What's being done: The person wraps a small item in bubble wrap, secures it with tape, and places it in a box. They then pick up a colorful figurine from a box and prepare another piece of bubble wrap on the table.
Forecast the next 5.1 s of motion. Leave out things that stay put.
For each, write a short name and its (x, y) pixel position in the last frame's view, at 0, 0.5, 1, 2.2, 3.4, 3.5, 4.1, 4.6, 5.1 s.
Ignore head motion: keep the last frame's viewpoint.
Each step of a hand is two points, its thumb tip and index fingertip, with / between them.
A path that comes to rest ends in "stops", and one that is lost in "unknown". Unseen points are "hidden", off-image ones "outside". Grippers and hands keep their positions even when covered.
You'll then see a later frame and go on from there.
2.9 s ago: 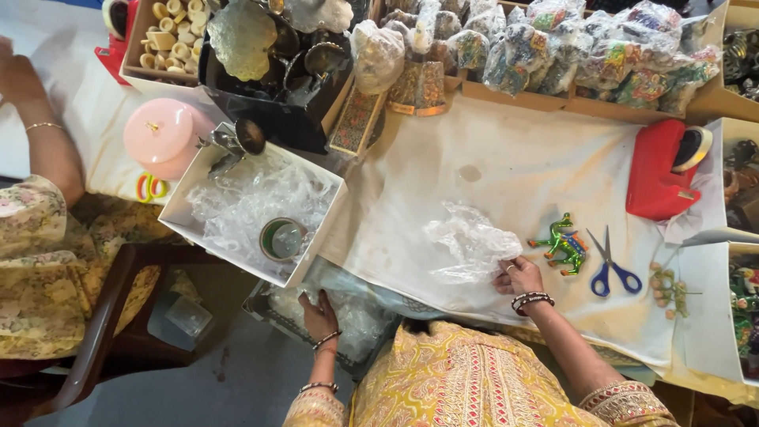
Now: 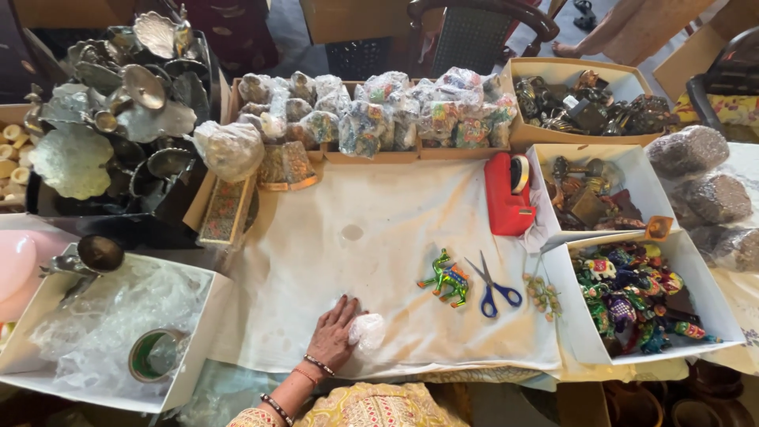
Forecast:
clear bubble wrap sheet: (368, 331) (369, 330) (370, 326) (365, 315) (401, 278) (402, 278) (386, 319) (382, 290) (403, 280)
green painted camel figurine: (446, 278) (446, 278) (446, 278) (491, 263) (485, 250) stops
left hand: (357, 334)/(367, 309) (359, 334)/(367, 309) (360, 333)/(368, 308) (359, 325)/(349, 299) (367, 273)/(368, 274) (362, 275)/(367, 272) (381, 282)/(388, 275) (389, 282)/(388, 269) (363, 275)/(368, 273)

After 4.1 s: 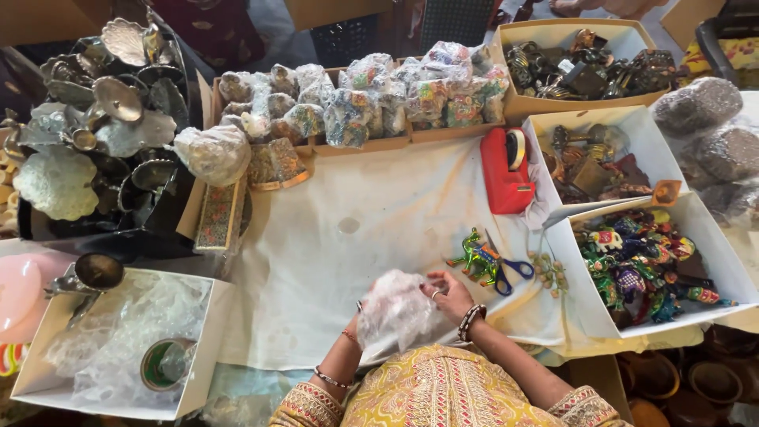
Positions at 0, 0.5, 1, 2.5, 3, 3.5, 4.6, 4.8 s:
clear bubble wrap sheet: (396, 308) (390, 280) (410, 267) (404, 285) (398, 265) (408, 271) (411, 278) (413, 280)
left hand: (387, 273)/(394, 264) (396, 271)/(395, 258) (369, 267)/(374, 264) (404, 281)/(399, 274) (365, 269)/(363, 264) (408, 276)/(393, 254) (387, 265)/(384, 257) (402, 275)/(392, 268)
right hand: (423, 285)/(427, 278) (420, 279)/(419, 273) (462, 249)/(449, 257) (424, 286)/(415, 268) (472, 257)/(473, 243) (423, 268)/(428, 252) (444, 254)/(443, 254) (439, 257)/(436, 258)

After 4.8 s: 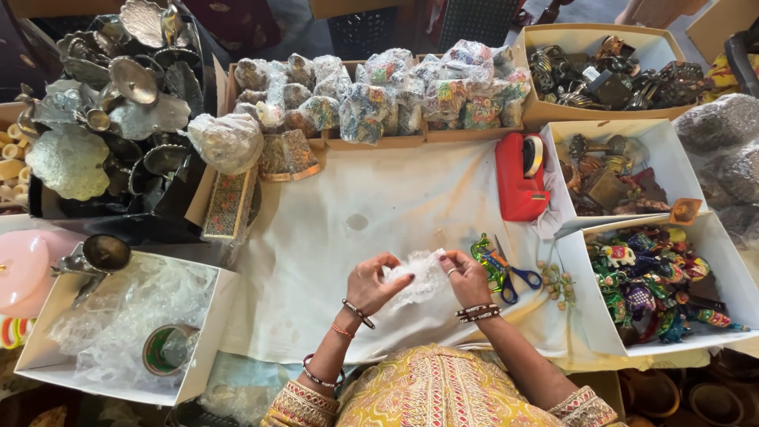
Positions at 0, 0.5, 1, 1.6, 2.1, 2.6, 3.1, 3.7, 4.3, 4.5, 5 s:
clear bubble wrap sheet: (415, 279) (406, 272) (393, 266) (376, 276) (385, 263) (390, 279) (414, 274) (410, 255) (397, 261) (374, 269) (371, 254)
left hand: (405, 274)/(394, 265) (408, 269)/(404, 264) (407, 269)/(394, 252) (348, 247)/(345, 240) (349, 257)/(349, 250) (401, 268)/(404, 252) (402, 275)/(406, 280) (392, 275)/(355, 238) (359, 253)/(365, 250) (390, 264)/(395, 252) (411, 283)/(418, 255)
right hand: (443, 259)/(440, 259) (422, 278)/(429, 257) (420, 273)/(424, 266) (428, 293)/(427, 292) (456, 250)/(453, 244) (415, 262)/(415, 249) (435, 248)/(438, 244) (453, 241)/(450, 241) (448, 258)/(455, 247) (431, 265)/(431, 261) (425, 271)/(416, 269)

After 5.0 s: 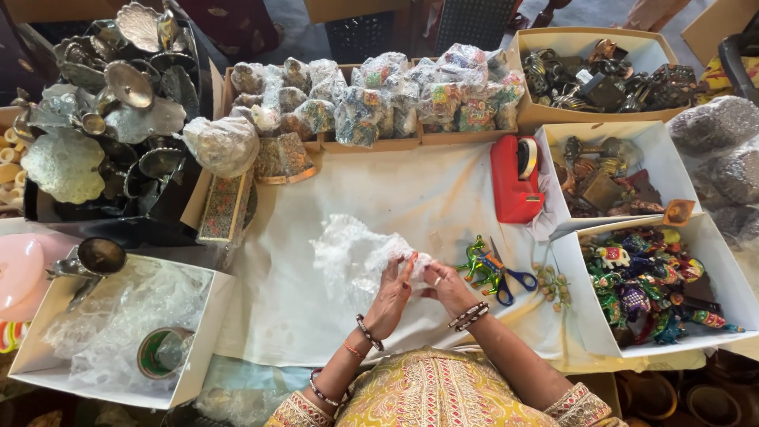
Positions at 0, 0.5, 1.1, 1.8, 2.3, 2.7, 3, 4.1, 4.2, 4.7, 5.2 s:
clear bubble wrap sheet: (368, 255) (368, 258) (395, 284) (396, 278) (403, 294) (402, 255) (364, 237) (409, 266) (408, 263) (420, 257) (400, 269)
left hand: (407, 284)/(414, 256) (410, 279)/(415, 252) (391, 266)/(367, 211) (389, 247)/(391, 260) (377, 279)/(372, 273) (352, 249)/(355, 249) (380, 259)/(374, 238) (404, 259)/(398, 271) (398, 256)/(397, 266) (391, 283)/(387, 279) (353, 243)/(360, 247)
right hand: (421, 272)/(413, 269) (421, 275)/(412, 263) (430, 268)/(430, 276) (436, 260)/(434, 277) (458, 241)/(454, 256) (473, 228)/(467, 231) (442, 242)/(454, 219) (450, 233)/(442, 242) (452, 232)/(441, 238) (448, 240)/(444, 245) (441, 249)/(459, 228)

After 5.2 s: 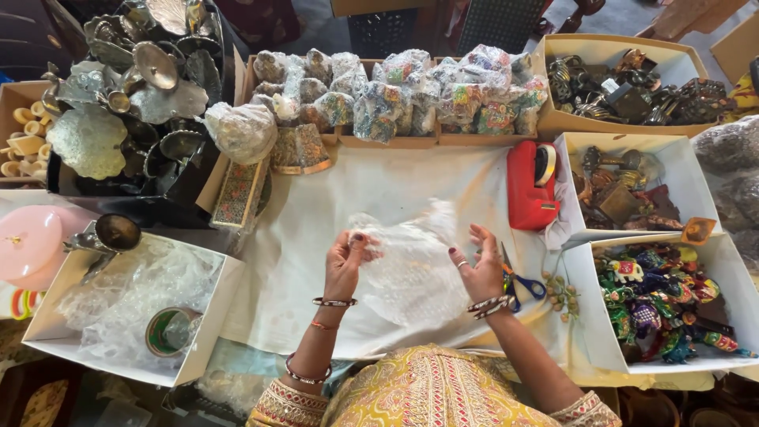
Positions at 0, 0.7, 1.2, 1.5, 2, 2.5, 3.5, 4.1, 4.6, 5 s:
clear bubble wrap sheet: (409, 267) (402, 260) (396, 268) (393, 274) (407, 269) (391, 261) (387, 268) (383, 265) (385, 262) (381, 271)
left hand: (364, 237)/(371, 242) (408, 304)/(429, 269) (397, 305)/(401, 286) (425, 327)/(417, 323) (380, 270)/(373, 269) (394, 273)/(392, 250) (351, 226)/(349, 223) (382, 232)/(382, 223) (370, 224)/(368, 224) (350, 229)/(340, 216)
right hand: (451, 249)/(470, 230) (455, 259)/(449, 254) (449, 255)/(463, 238) (418, 298)/(416, 283) (430, 315)/(418, 289) (404, 308)/(401, 272) (408, 322)/(403, 279) (409, 276)/(416, 253) (409, 266)/(416, 268) (435, 244)/(447, 229)

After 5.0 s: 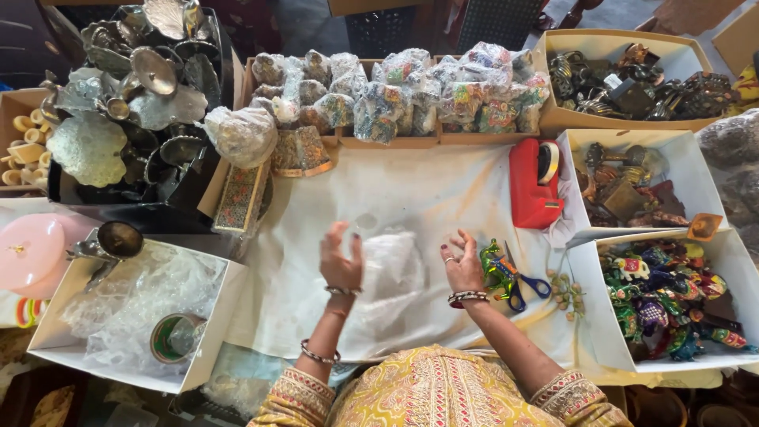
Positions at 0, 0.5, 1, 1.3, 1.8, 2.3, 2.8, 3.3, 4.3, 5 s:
clear bubble wrap sheet: (387, 279) (371, 280) (389, 273) (397, 282) (391, 291) (403, 278) (405, 269) (396, 275) (407, 272) (407, 272)
left hand: (354, 236)/(344, 225) (397, 300)/(388, 265) (425, 316)/(419, 269) (406, 302)/(403, 264) (369, 271)/(359, 246) (415, 319)/(404, 281) (440, 327)/(426, 284) (375, 314)/(364, 286) (411, 282)/(400, 255) (437, 279)/(435, 249)
right hand: (440, 250)/(452, 235) (410, 300)/(413, 284) (402, 303)/(404, 276) (415, 313)/(420, 277) (415, 321)/(419, 279) (436, 254)/(449, 233) (421, 282)/(420, 253) (416, 301)/(416, 258) (420, 309)/(421, 258) (422, 308)/(424, 257)

